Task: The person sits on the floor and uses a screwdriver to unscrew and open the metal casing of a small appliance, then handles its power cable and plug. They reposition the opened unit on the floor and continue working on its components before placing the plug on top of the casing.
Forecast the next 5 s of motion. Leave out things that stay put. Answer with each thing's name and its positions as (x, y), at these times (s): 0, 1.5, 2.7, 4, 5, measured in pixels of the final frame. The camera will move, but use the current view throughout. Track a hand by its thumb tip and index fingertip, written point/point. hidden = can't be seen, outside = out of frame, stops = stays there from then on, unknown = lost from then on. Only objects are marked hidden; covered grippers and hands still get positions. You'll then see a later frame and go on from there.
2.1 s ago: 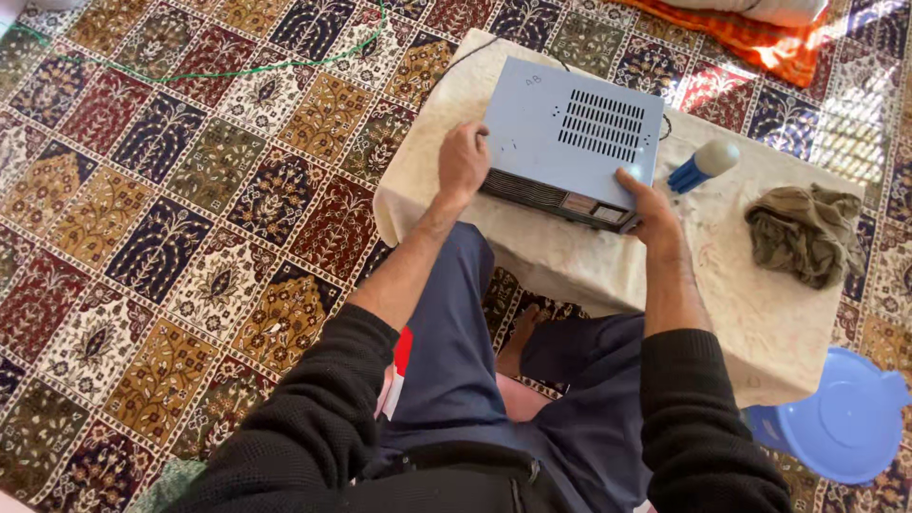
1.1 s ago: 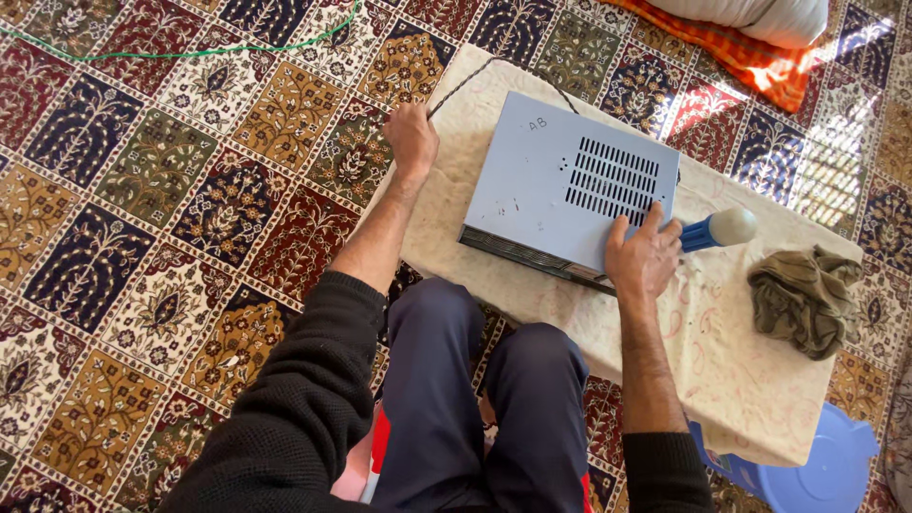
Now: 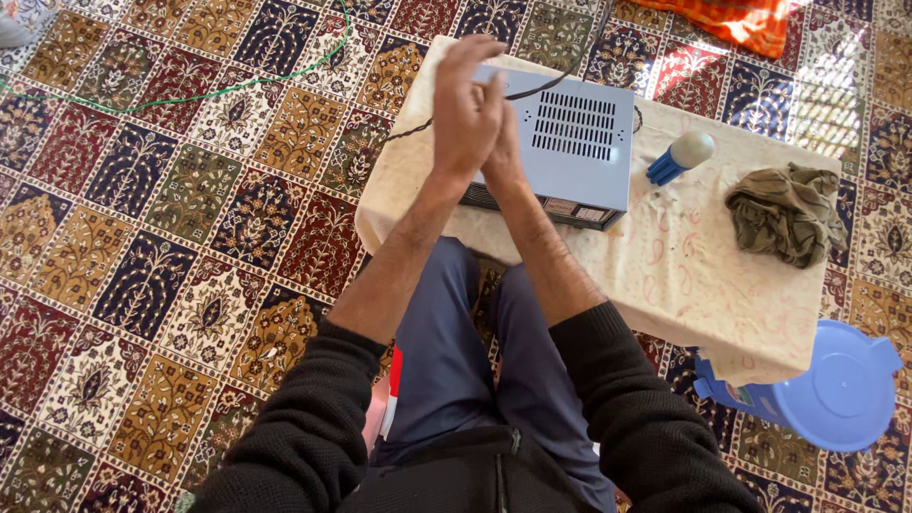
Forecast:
blue-gray metal heater: (553, 147) (553, 147) (553, 147) (527, 149) outside
black power cord with white plug: (513, 95) (498, 112) (454, 92) (418, 111) outside
left hand: (489, 66)/(487, 44) (508, 65)/(513, 43) (476, 97)/(472, 92) (446, 113)/(445, 123) outside
right hand: (466, 80)/(461, 68) (507, 111)/(496, 108) (564, 122)/(578, 106) (594, 140)/(601, 125) outside

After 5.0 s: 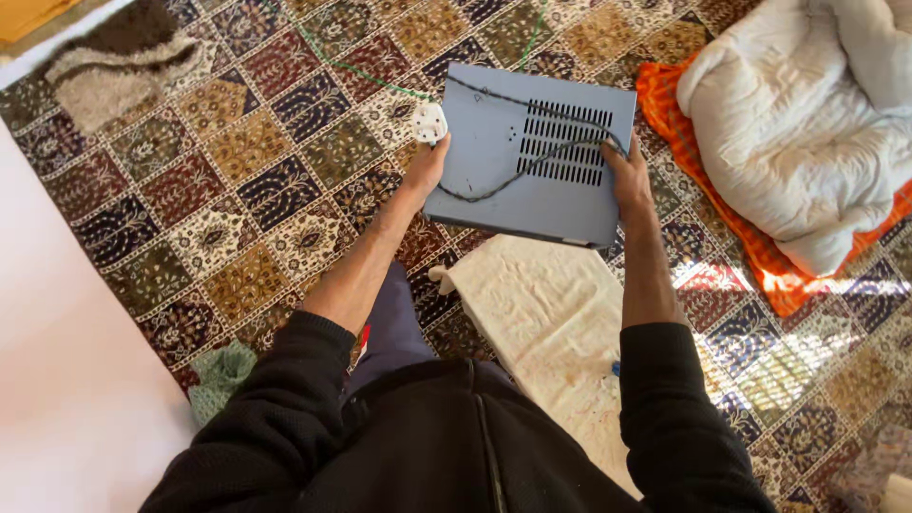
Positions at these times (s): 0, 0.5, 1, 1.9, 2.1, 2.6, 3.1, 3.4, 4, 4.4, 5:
blue-gray metal heater: (530, 157) outside outside outside outside outside stops
black power cord with white plug: (429, 124) outside outside outside (190, 16) (207, 36) (205, 32) outside outside outside outside
green cable with white plug: (373, 78) (373, 78) (373, 78) (373, 78) (373, 78) (373, 78) (373, 78) (373, 78) outside outside outside
left hand: (453, 124)/(452, 128) outside outside outside (199, 3)/(194, 13) (213, 25)/(209, 33) (209, 27)/(200, 26) outside outside outside outside
right hand: (600, 138)/(608, 113) outside outside outside outside outside outside outside outside outside outside

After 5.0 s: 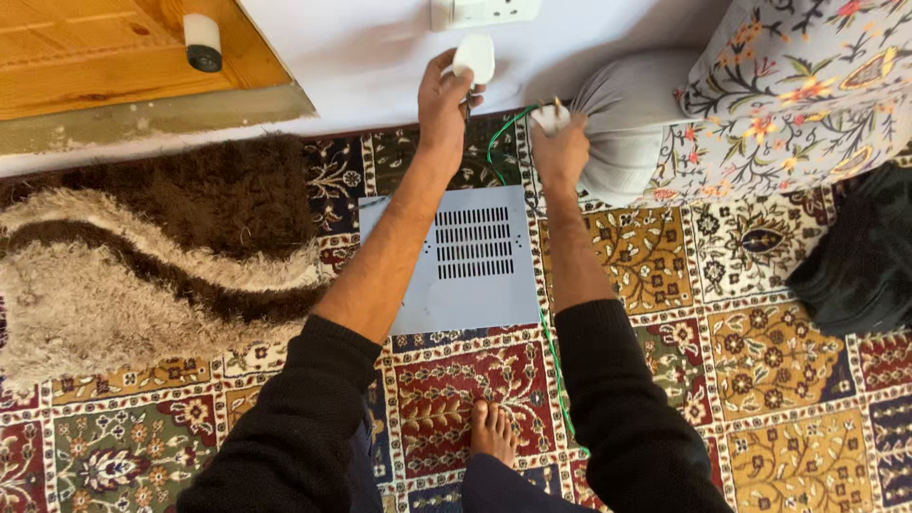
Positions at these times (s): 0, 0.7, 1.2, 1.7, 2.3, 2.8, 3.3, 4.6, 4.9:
blue-gray metal heater: (459, 261) (459, 261) (459, 261) (459, 261) (459, 261) (459, 261) (443, 259) (451, 311) (450, 310)
black power cord with white plug: (473, 60) (505, 35) (506, 37) (505, 29) (505, 20) (481, 97) hidden hidden hidden
green cable with white plug: (550, 118) (573, 190) stops
left hand: (471, 65)/(467, 42) (511, 44)/(496, 4) (501, 48)/(494, 14) (495, 34)/(483, 19) (493, 33)/(484, 41) (479, 179)/(475, 173) (478, 316)/(489, 251) (487, 285)/(481, 251) (493, 291)/(481, 254)
right hand: (525, 121)/(567, 115) (490, 39)/(524, 19) (493, 44)/(524, 25) (492, 37)/(523, 17) (492, 29)/(526, 8) (530, 152)/(535, 140) (503, 329)/(507, 268) (497, 290)/(502, 253) (498, 292)/(499, 258)

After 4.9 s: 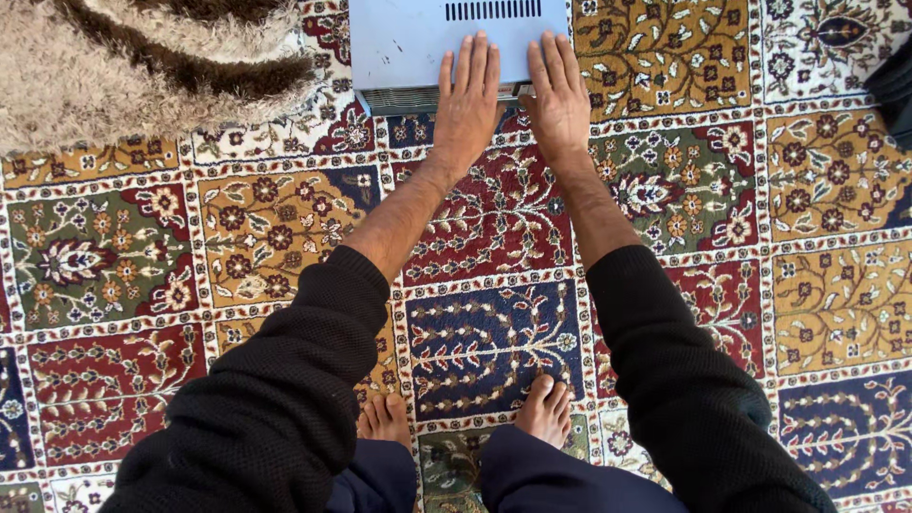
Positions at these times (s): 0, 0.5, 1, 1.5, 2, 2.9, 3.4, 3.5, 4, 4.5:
left hand: (510, 98)/(498, 29) (502, 93)/(496, 33) (500, 96)/(496, 33) (489, 94)/(496, 33) (481, 99)/(494, 35) (471, 108)/(497, 35) (472, 109)/(499, 34) (472, 109)/(499, 34) (476, 114)/(499, 37) (475, 105)/(503, 34)
right hand: (516, 85)/(521, 11) (515, 86)/(525, 17) (526, 84)/(523, 16) (542, 81)/(527, 21) (543, 78)/(527, 20) (527, 85)/(527, 27) (511, 93)/(529, 17) (514, 95)/(529, 19) (516, 88)/(531, 19) (531, 79)/(532, 18)

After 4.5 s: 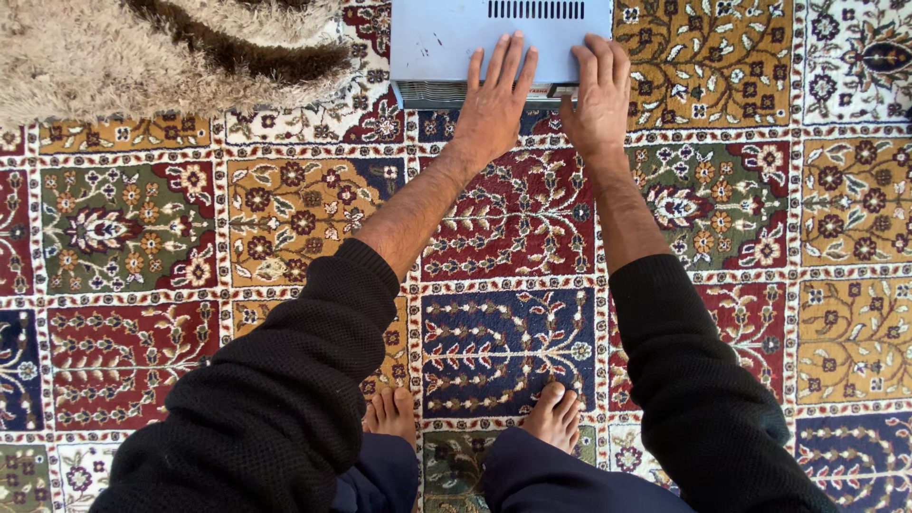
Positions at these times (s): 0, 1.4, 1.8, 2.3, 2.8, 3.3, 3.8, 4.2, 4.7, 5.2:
left hand: (504, 105)/(540, 35) (502, 106)/(537, 37) (503, 107)/(539, 39) (505, 110)/(538, 39) (501, 104)/(540, 38) (503, 108)/(539, 39) (506, 99)/(507, 81) (460, 152)/(456, 140) (470, 149)/(459, 150) (483, 153)/(474, 149)
right hand: (565, 83)/(572, 21) (557, 101)/(572, 30) (559, 89)/(569, 24) (568, 95)/(571, 33) (565, 86)/(567, 28) (569, 86)/(571, 26) (532, 102)/(530, 66) (490, 152)/(481, 130) (480, 106)/(481, 100) (569, 89)/(568, 5)

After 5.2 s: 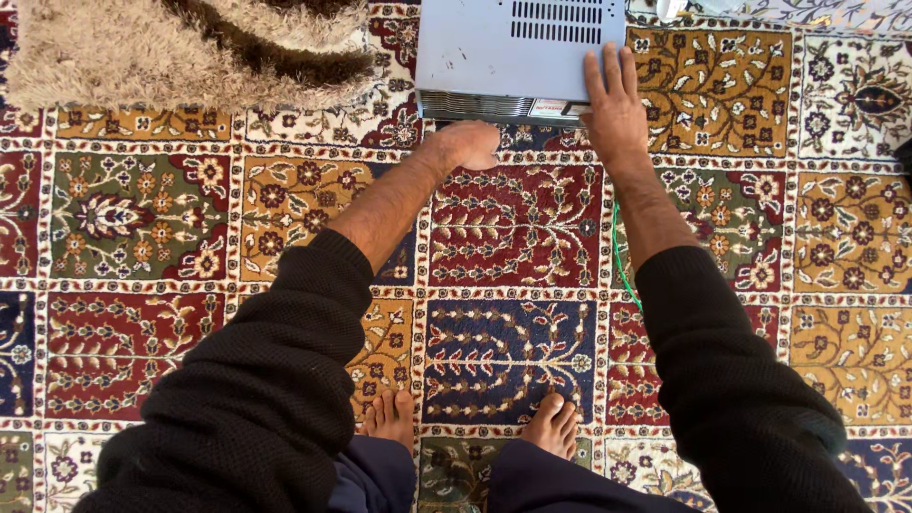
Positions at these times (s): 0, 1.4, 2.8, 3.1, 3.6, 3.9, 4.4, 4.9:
left hand: (494, 166)/(485, 161) (486, 160)/(479, 161) (463, 149)/(464, 155) (469, 149)/(469, 151) stops
right hand: (580, 111)/(584, 32) (579, 107)/(587, 33) (473, 147)/(468, 137) (473, 145)/(468, 135) stops

